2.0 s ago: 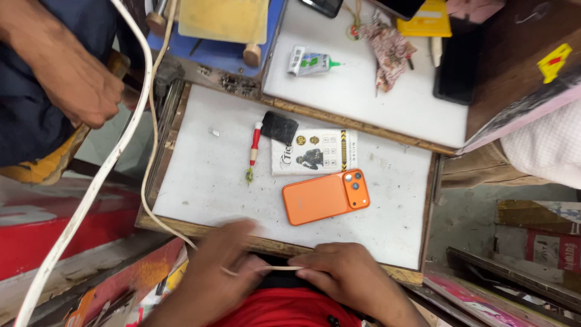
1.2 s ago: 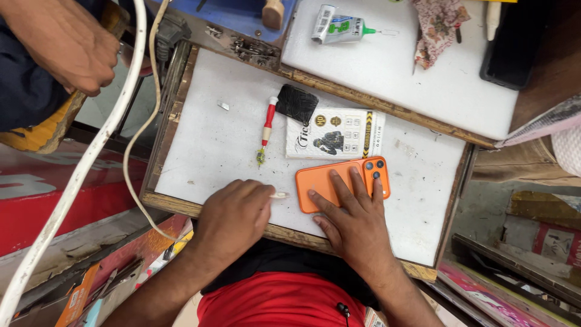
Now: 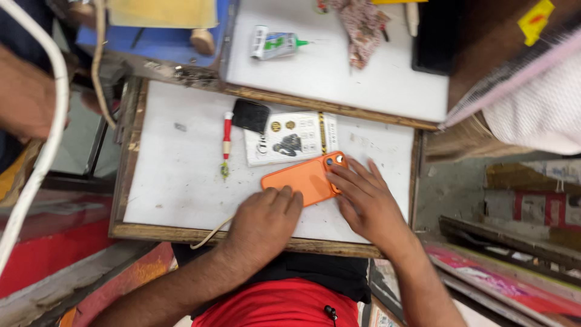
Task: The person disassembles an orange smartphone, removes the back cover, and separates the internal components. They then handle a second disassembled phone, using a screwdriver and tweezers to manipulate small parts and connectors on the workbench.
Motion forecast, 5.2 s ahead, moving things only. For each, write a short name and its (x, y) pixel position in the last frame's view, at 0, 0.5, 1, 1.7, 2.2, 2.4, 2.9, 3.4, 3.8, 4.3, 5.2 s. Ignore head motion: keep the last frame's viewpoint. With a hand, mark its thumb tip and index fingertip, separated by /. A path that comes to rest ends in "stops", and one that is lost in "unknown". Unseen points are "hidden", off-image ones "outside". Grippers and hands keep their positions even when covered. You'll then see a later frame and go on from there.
orange smartphone: (305, 182) (323, 175) (319, 159) (322, 166) (326, 166) (325, 167) (325, 167) (321, 167) (321, 170) (327, 170) (326, 174)
off-white charging cable: (211, 236) hidden hidden hidden hidden (269, 236) stops
small black square pad: (251, 115) (251, 115) (251, 115) (251, 115) (251, 115) (251, 115) (282, 37) hidden hidden hidden hidden
red and white screwdriver: (227, 144) (227, 144) (227, 144) (227, 144) (227, 144) (227, 144) (227, 144) (227, 144) (228, 123) (361, 41) (325, 51)
left hand: (288, 215)/(293, 191) (296, 197)/(297, 173) (298, 178)/(295, 167) (301, 183)/(298, 171) (304, 182)/(297, 174) (287, 155)/(275, 132) (274, 46)/(279, 33) outside (233, 153)/(231, 131) (356, 85)/(354, 59) (309, 184)/(303, 176)
right hand: (341, 200)/(330, 175) (333, 201)/(331, 158) (347, 158)/(343, 139) (350, 159)/(339, 149) (334, 169)/(329, 151) (335, 170)/(331, 150) (337, 170)/(332, 150) (335, 168)/(329, 152) (333, 171)/(326, 152) (340, 170)/(334, 150) (334, 174)/(329, 153)

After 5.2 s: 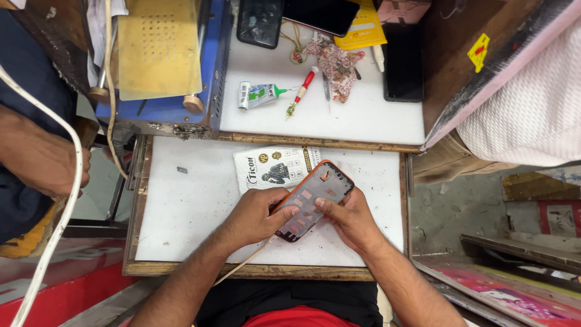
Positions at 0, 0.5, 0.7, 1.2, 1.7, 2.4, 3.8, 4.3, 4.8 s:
orange smartphone: (312, 201) (308, 189) stops
right hand: (319, 201)/(315, 181) (316, 204)/(308, 196) stops

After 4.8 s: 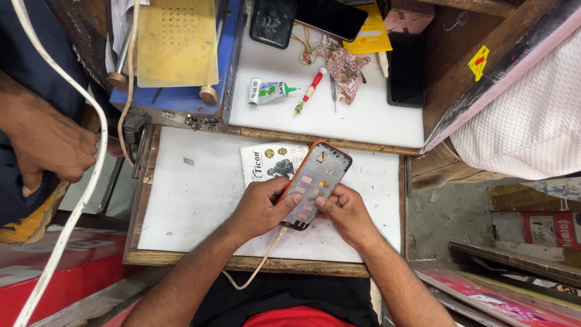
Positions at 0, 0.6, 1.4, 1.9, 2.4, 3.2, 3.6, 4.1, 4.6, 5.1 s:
orange smartphone: (313, 185) (314, 185) (315, 185) (315, 184) (314, 185) (316, 188) (313, 185) (307, 176) (328, 188) (297, 169)
left hand: (301, 197)/(298, 198) (301, 198)/(298, 198) (300, 197)/(296, 198) (300, 197)/(295, 197) (300, 197)/(296, 197) (300, 198)/(298, 199) (299, 196)/(295, 197) (294, 188)/(290, 189) (309, 207)/(299, 207) (285, 181)/(287, 180)
right hand: (320, 199)/(314, 194) (321, 200)/(314, 193) (322, 199)/(315, 193) (321, 199)/(313, 191) (321, 198)/(315, 193) (331, 188)/(322, 186) (325, 194)/(320, 178) (328, 189)/(326, 174) (330, 194)/(332, 174) (331, 181)/(325, 166)

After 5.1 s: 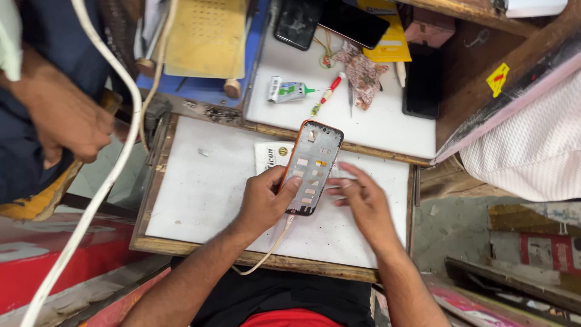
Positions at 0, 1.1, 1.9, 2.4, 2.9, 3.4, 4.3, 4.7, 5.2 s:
orange smartphone: (311, 168) (315, 198) (333, 232) (264, 165) (288, 184) (327, 174) (329, 174) (324, 173) (327, 178)
off-white charging cable: (270, 252) (270, 252) (270, 252) (270, 252) (270, 252) (270, 252) (287, 207) (283, 201) (292, 219)
left hand: (299, 179)/(300, 178) (310, 193)/(311, 190) (328, 223)/(320, 206) (273, 157)/(280, 177) (294, 178)/(300, 209) (306, 190)/(313, 185) (294, 210)/(289, 202) (290, 209)/(283, 193) (281, 222)/(267, 194)
right hand: (344, 183)/(339, 167) (337, 183)/(325, 181) (323, 191)/(318, 184) (308, 210)/(305, 178) (312, 210)/(309, 183) (347, 180)/(338, 181) (320, 197)/(322, 183) (310, 210)/(319, 177) (308, 217)/(320, 178)

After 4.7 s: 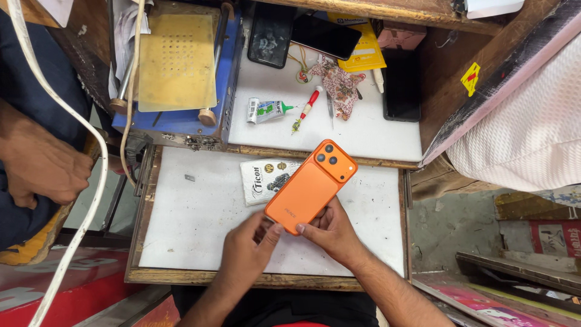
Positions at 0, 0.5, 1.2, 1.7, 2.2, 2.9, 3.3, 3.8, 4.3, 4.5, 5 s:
orange smartphone: (310, 187) (314, 192) (312, 202) (323, 193) (327, 195) (327, 196) (324, 196) (320, 198) stops
off-white charging cable: (270, 221) (278, 238) (278, 238) (279, 228) (201, 297) (274, 236) (276, 235) hidden hidden hidden hidden
left hand: (280, 227)/(273, 211) (268, 242)/(251, 216) (286, 230)/(287, 212) (288, 235)/(280, 226) (238, 279)/(239, 254) (287, 237)/(286, 227) (287, 235)/(286, 227) (286, 227)/(280, 224) (282, 223)/(278, 229) (283, 225)/(278, 223) (283, 224)/(276, 222)
right hand: (299, 225)/(307, 191) (299, 233)/(309, 192) (322, 208)/(322, 192) (338, 192)/(335, 184) (343, 191)/(336, 182) (343, 195)/(337, 186) (339, 194)/(333, 185) (336, 198)/(331, 189) (335, 198)/(330, 191) stops

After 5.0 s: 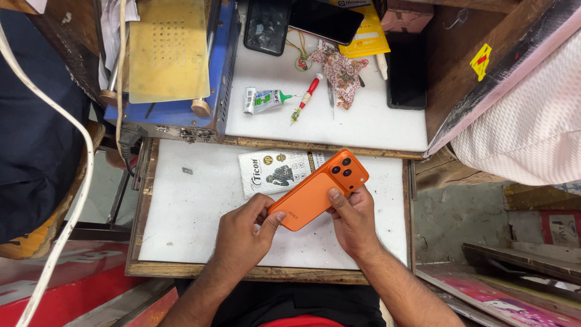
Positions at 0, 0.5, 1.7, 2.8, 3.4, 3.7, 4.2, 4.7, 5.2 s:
orange smartphone: (318, 190) (323, 197) (313, 203) (293, 208) (222, 211) (235, 228) (282, 216) stops
white Ticon screen protector packet: (280, 173) (280, 173) (280, 173) (280, 173) (280, 173) (280, 173) (290, 171) (294, 168) (294, 168)
left hand: (283, 214)/(275, 212) (295, 226)/(284, 222) (288, 227)/(289, 215) (275, 230)/(276, 217) (203, 221)/(208, 207) (216, 226)/(223, 213) (240, 195)/(244, 182) (200, 179)/(200, 168) (200, 172)/(193, 163)
right hand: (334, 191)/(331, 183) (333, 191)/(354, 163) (328, 191)/(322, 177) (302, 212)/(300, 202) (325, 192)/(316, 189) (319, 196)/(314, 197) (339, 185)/(328, 176) (335, 186)/(328, 175) (287, 224)/(300, 226)

